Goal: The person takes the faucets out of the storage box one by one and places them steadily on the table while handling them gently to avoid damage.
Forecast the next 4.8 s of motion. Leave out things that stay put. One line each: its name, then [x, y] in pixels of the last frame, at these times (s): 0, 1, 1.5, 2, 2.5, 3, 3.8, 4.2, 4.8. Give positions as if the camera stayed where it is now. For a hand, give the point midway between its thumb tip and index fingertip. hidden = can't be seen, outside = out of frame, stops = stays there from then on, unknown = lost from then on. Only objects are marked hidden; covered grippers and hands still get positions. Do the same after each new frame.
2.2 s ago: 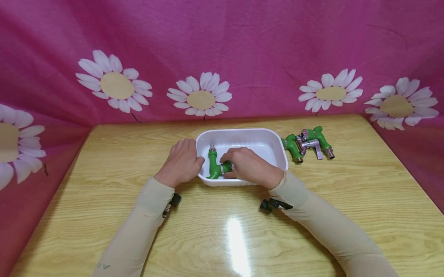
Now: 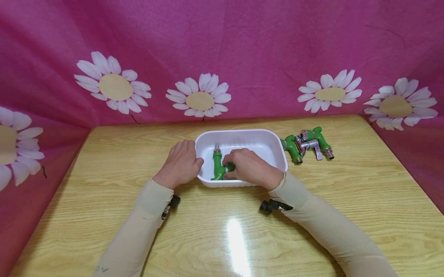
green faucet with chrome tip: [220, 168] [223, 168] [222, 168] [224, 167] [228, 167] stops
right hand: [226, 172] [230, 174] [230, 174] [233, 173] [237, 173] stops

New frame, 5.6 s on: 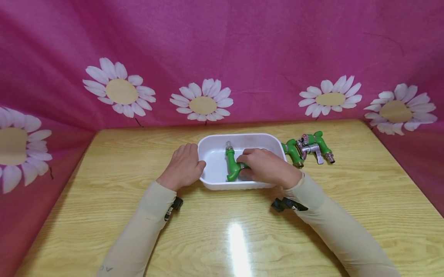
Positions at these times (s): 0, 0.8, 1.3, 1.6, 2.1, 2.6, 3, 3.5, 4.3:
green faucet with chrome tip: [234, 168] [241, 166] [241, 166] [240, 165] [241, 164] [245, 163] [247, 163] [250, 162] [254, 157]
right hand: [242, 169] [247, 167] [247, 167] [247, 167] [249, 166] [251, 165] [254, 164] [256, 163] [261, 158]

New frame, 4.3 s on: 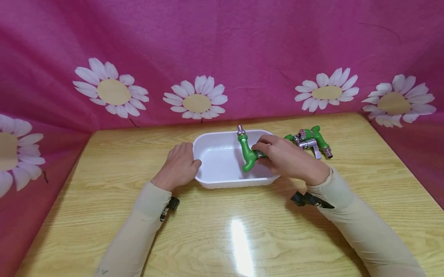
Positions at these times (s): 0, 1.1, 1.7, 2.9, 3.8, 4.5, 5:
green faucet with chrome tip: [250, 155] [260, 147] [268, 143] [278, 142] [282, 142] [286, 146] [290, 148]
right hand: [257, 155] [266, 149] [273, 145] [283, 144] [287, 145] [291, 148] [296, 151]

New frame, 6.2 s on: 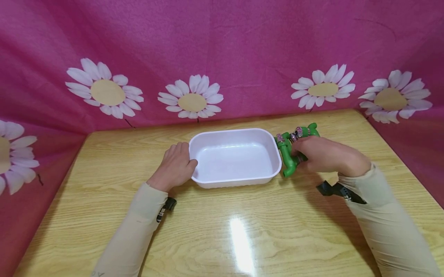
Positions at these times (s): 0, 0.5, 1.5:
green faucet with chrome tip: [289, 162] [287, 169] [285, 175]
right hand: [294, 166] [292, 171] [289, 177]

